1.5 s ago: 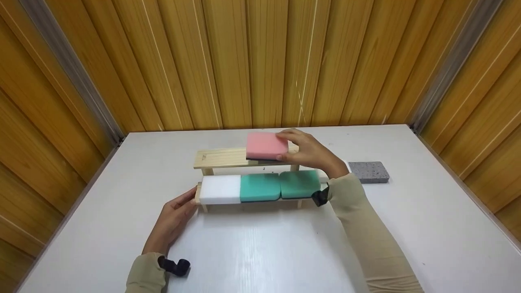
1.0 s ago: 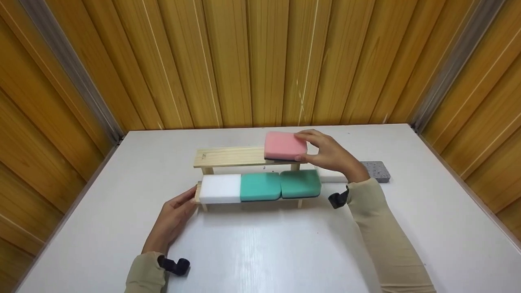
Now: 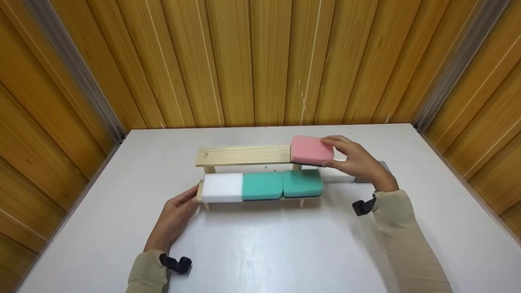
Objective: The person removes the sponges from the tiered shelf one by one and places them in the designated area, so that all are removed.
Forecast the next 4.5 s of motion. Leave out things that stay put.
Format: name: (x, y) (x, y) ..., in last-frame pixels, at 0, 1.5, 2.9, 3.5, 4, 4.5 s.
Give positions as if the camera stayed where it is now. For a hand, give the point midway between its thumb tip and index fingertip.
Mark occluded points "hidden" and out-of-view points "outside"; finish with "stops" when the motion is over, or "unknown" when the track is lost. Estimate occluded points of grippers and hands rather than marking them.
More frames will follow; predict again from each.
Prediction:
pink sponge: (312, 151) (334, 159) (344, 173) (342, 183) (341, 187) (342, 188)
right hand: (326, 155) (350, 164) (358, 176) (356, 184) (354, 188) (356, 191)

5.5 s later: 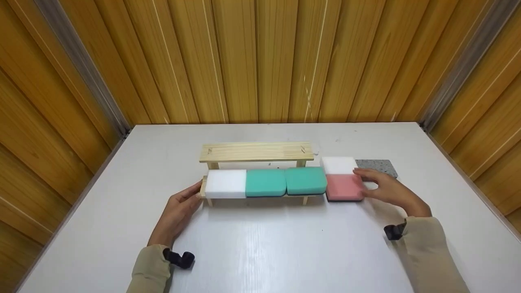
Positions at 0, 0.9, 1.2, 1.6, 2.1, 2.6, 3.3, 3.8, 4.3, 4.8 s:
right hand: (361, 184) (343, 169) (334, 171) (326, 177) (315, 182) (310, 184) (310, 185) (309, 185) (311, 185) (314, 185)

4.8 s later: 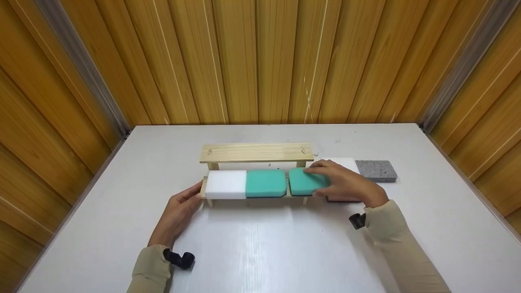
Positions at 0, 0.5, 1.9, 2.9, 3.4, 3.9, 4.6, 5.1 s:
green sponge: (310, 181) (317, 180) (345, 179) (366, 181) (374, 183) (380, 183) (386, 184) (384, 186)
right hand: (314, 186) (322, 185) (351, 182) (372, 184) (379, 187) (385, 188) (392, 188) (391, 190)

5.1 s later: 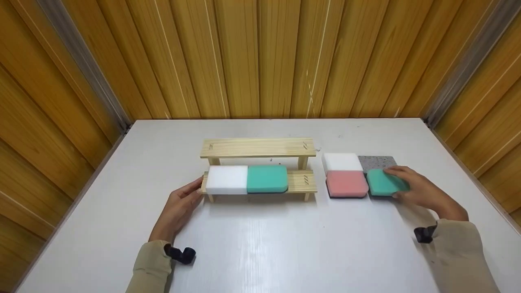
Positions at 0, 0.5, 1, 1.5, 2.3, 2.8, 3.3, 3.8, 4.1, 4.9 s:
right hand: (394, 186) (391, 187) (389, 188) (389, 188) (386, 176) (371, 171) (355, 170) (334, 170) (326, 172) (300, 175)

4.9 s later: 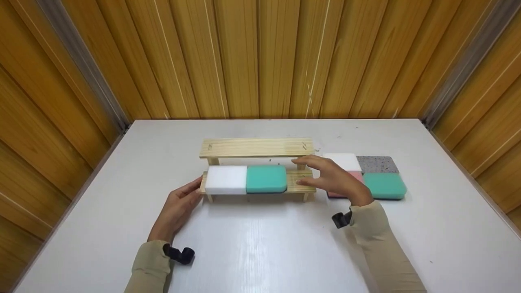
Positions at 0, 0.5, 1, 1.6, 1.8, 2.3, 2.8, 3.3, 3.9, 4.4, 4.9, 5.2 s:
green sponge: (266, 179) (266, 179) (266, 179) (266, 179) (266, 179) (268, 180) (271, 181) (281, 183) (294, 183) (306, 185) (317, 189) (323, 191)
right hand: (299, 175) (284, 178) (276, 184) unknown

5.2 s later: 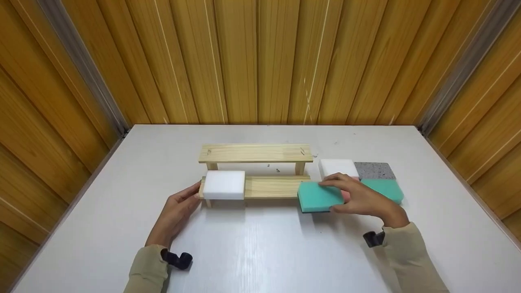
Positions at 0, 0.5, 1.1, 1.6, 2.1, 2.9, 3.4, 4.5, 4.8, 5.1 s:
green sponge: (321, 196) (331, 200) (340, 203) (346, 207) (349, 209) (349, 212) stops
right hand: (329, 199) (338, 203) (347, 206) (353, 209) (357, 211) (356, 215) (356, 216) (344, 193) (333, 187) (319, 185)

